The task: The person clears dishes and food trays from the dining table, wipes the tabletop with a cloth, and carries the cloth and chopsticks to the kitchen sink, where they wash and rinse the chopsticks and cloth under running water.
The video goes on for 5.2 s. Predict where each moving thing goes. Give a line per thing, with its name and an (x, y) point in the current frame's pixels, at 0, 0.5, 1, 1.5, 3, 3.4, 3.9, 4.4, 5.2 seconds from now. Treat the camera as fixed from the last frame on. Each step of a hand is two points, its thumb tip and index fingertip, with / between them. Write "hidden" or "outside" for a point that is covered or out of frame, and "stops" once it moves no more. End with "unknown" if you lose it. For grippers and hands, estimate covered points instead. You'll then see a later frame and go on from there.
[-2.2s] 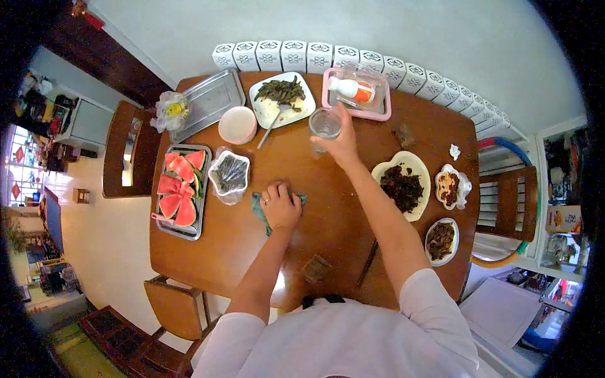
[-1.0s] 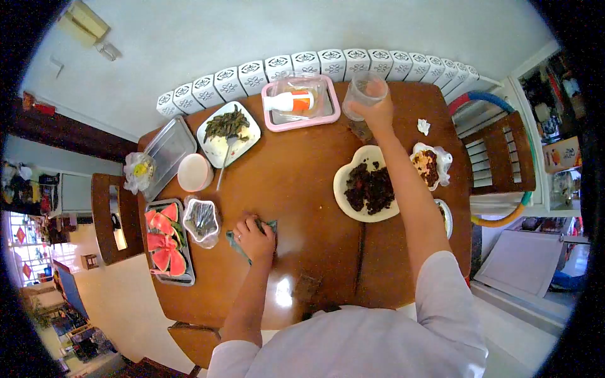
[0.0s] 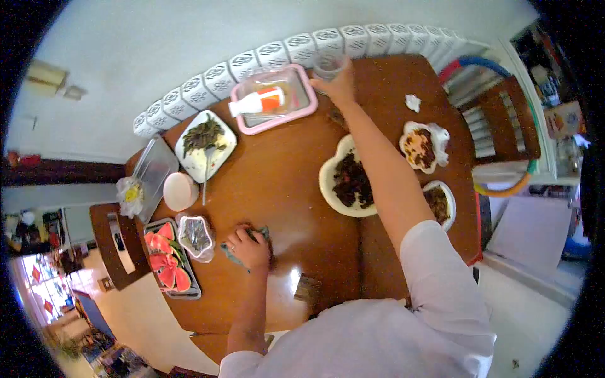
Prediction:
green cleaning cloth: (243, 246) (244, 245) (260, 256) (302, 273) stops
heart-shaped cream dish of dark food: (350, 179) (350, 179) (350, 179) (350, 179) (255, 194) stops
flower-shaped dish with plastic wrap: (422, 147) (422, 147) (422, 147) (422, 147) (422, 147) (423, 147) (417, 146) (406, 151) (322, 151)
left hand: (254, 233)/(245, 229) (257, 232)/(240, 228) (284, 272)/(267, 258) (332, 253)/(322, 241) (251, 225)/(246, 220) (248, 229)/(245, 224) (329, 228)/(322, 223) (350, 222)/(349, 217) (342, 241)/(343, 236)
right hand: (312, 81)/(344, 56) (410, 138)/(421, 117) (368, 290)/(368, 283) (391, 226)/(401, 206) (456, 169)/(455, 162) (453, 141)/(452, 134) (438, 131)/(435, 132) (429, 142)/(426, 141) (348, 141)/(347, 137)

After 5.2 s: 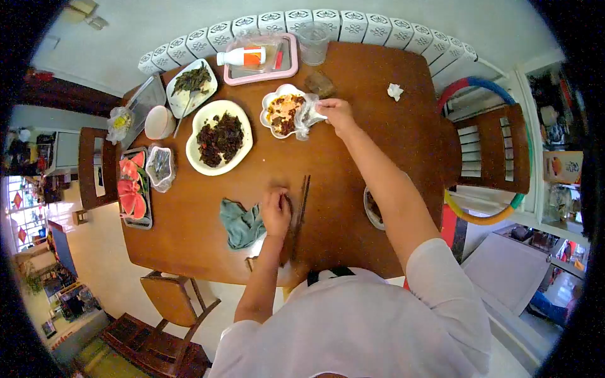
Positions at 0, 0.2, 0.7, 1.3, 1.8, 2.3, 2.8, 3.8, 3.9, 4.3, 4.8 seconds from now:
flower-shaped dish with plastic wrap: (288, 112) (282, 111) (275, 108) stops
round plate of brown food: (380, 203) (380, 203) (380, 203) (380, 203) (390, 198) (386, 192) (364, 83) (357, 64) stops
crumpled white tissue: (395, 92) (395, 92) (395, 92) (408, 128) (423, 143) stops
pair of dark chopsticks: (302, 214) (302, 214) (302, 214) (302, 214) (302, 214) (302, 214) (302, 214) (302, 214) (302, 214) (302, 219) (316, 206)
square brown coaster: (251, 264) (251, 264) (251, 264) (251, 264) (251, 264) (251, 264) (251, 264) (251, 264) (251, 264) (251, 264) (261, 271)
left hand: (282, 197)/(284, 192) (284, 196)/(283, 190) (288, 197)/(287, 192) (291, 200)/(283, 189) (286, 199)/(285, 194) (288, 201)/(286, 195) (289, 199)/(288, 194) (291, 201)/(287, 194) (288, 200)/(285, 192) (267, 205)/(268, 198) (261, 283)/(252, 267)
right hand: (315, 107)/(316, 104) (308, 105)/(310, 102) (321, 96)/(326, 89) (409, 134)/(408, 127) (416, 191)/(416, 186) (410, 190)/(408, 188) (388, 97)/(384, 98) (357, 138)/(354, 132) (333, 185)/(330, 180) (295, 241)/(294, 232) (321, 231)/(325, 220)

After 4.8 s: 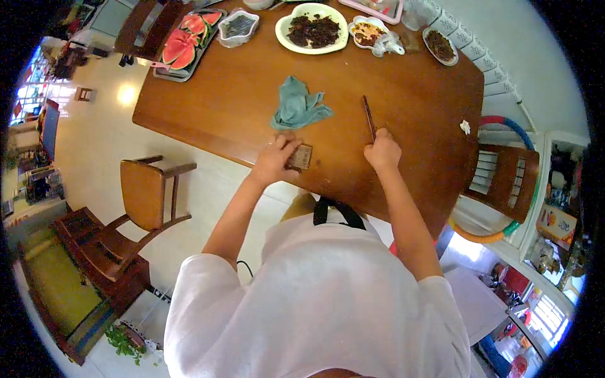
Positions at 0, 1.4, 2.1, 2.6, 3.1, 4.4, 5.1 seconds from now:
green cleaning cloth: (299, 106) (267, 130) (374, 140) (338, 66) (423, 148) (469, 119) (426, 142)
crumpled white tissue: (465, 127) (465, 127) (465, 127) (465, 127) (465, 127) (466, 129) (424, 179)
pair of dark chopsticks: (371, 125) (425, 175) (447, 184) (446, 186) (443, 185) (450, 220) (451, 203)
square brown coaster: (299, 157) (238, 100) stops
left hand: (296, 167)/(301, 142) (267, 143)/(267, 129) (374, 150)/(376, 140) (343, 74)/(339, 60) (418, 150)/(429, 143) (469, 111)/(479, 115) (424, 137)/(437, 136)
right hand: (373, 144)/(381, 135) (415, 189)/(414, 185) (445, 199)/(443, 195) (444, 193)/(443, 194) (443, 197)/(442, 195) (449, 218)/(449, 216) (445, 208)/(446, 206)

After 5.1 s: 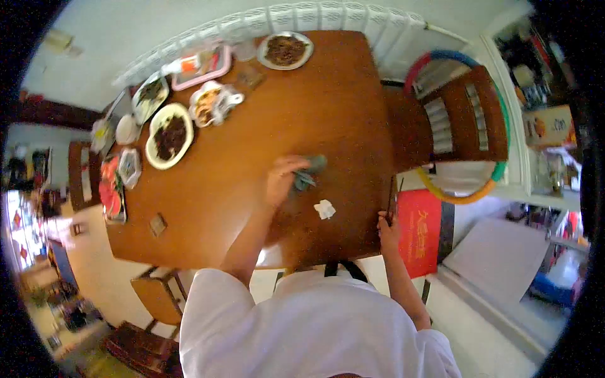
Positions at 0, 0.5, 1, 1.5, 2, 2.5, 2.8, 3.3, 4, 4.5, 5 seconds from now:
green cleaning cloth: (307, 173) (246, 217) (287, 246) (308, 236) (300, 240) (332, 205) (337, 194) (371, 192) (391, 159) (346, 206) (380, 202)
crumpled white tissue: (324, 209) (324, 209) (324, 209) (324, 209) (336, 206) (399, 202) (412, 209) (398, 211) (397, 215) (395, 214) (396, 206)
pair of dark chopsticks: (393, 203) (391, 219) (408, 233) (370, 218) (330, 200) (414, 192) (416, 210) (405, 213) (406, 211) (402, 215) (404, 210)
left hand: (292, 177)/(305, 166) (247, 229)/(246, 217) (283, 252)/(277, 243) (313, 241)/(305, 231) (317, 251)/(303, 241) (343, 215)/(334, 203) (333, 203)/(326, 191) (360, 200)/(371, 193) (380, 157)/(393, 159) (334, 215)/(344, 202) (377, 215)/(381, 202)
right hand: (382, 218)/(382, 214) (385, 236)/(383, 232) (402, 245)/(400, 244) (373, 234)/(373, 225) (340, 217)/(343, 203) (401, 204)/(404, 195) (416, 206)/(411, 203) (403, 207)/(399, 204) (403, 211)/(400, 209) (401, 210)/(396, 208) (404, 205)/(396, 197)

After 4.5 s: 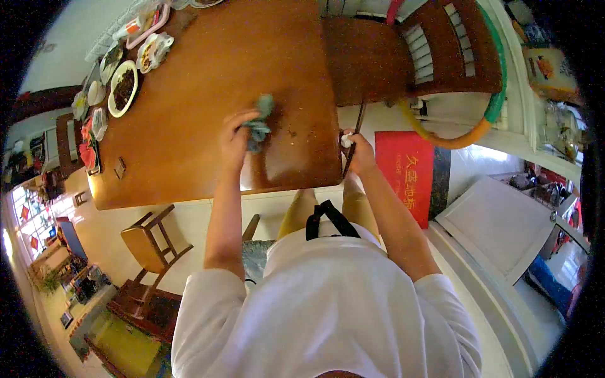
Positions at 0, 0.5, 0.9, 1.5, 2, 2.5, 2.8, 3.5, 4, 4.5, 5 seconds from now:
green cleaning cloth: (259, 123) (305, 118) (353, 130) (340, 138) (318, 196) (333, 165) (412, 197) (502, 205) (543, 183) (552, 154) (567, 150)
crumpled white tissue: (346, 141) (345, 131) (345, 136) (345, 142) (356, 156) (410, 184) (461, 216) (511, 219) (543, 197) (554, 168) (553, 165)
pair of dark chopsticks: (354, 142) (353, 134) (355, 116) (351, 141) (363, 158) (417, 189) (466, 224) (513, 226) (546, 202) (555, 173) (555, 169)
left hand: (246, 133)/(255, 118) (304, 134)/(306, 118) (340, 139)/(347, 123) (327, 140)/(339, 134) (314, 188)/(322, 188) (320, 172)/(328, 165) (411, 188)/(419, 182) (504, 200)/(508, 197) (545, 178)/(546, 176) (553, 150)/(554, 146) (567, 146)/(568, 145)
right hand: (352, 136)/(345, 133) (351, 128)/(343, 119) (351, 124)/(344, 122) (350, 138)/(342, 135) (361, 155)/(355, 147) (418, 186)/(414, 176) (469, 223)/(469, 211) (516, 224)/(517, 216) (548, 199)/(547, 193) (558, 172)/(557, 166) (557, 168)/(556, 164)

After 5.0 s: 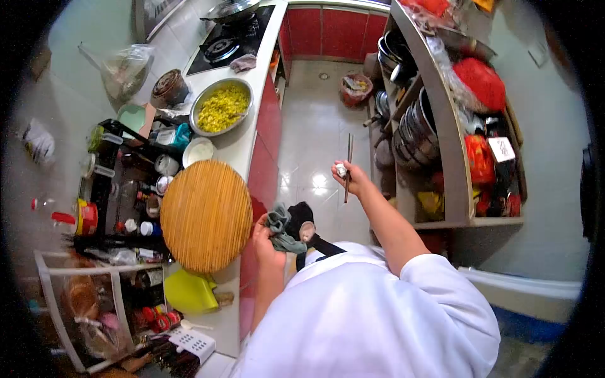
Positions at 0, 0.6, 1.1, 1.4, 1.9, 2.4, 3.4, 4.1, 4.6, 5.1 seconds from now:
green cleaning cloth: (283, 230) (290, 101) (303, 51) (294, 31) (300, 12) outside outside outside (358, 5) outside
crumpled white tissue: (340, 170) (352, 95) (357, 57) (360, 47) (364, 50) hidden hidden hidden hidden hidden
pair of dark chopsticks: (348, 168) (358, 94) (362, 58) (365, 44) (371, 44) (368, 15) outside outside outside outside
left hand: (272, 229)/(269, 216) (283, 104)/(279, 97) (297, 52)/(294, 48) (290, 32)/(288, 30) (297, 12)/(296, 11) outside outside outside/(360, 0) (361, 8)/(362, 10) (364, 3)/(365, 2)
right hand: (345, 160)/(335, 162) (354, 88)/(348, 91) (359, 52)/(354, 54) (361, 42)/(358, 45) (366, 45)/(366, 49) (365, 16)/(363, 18) outside outside outside outside

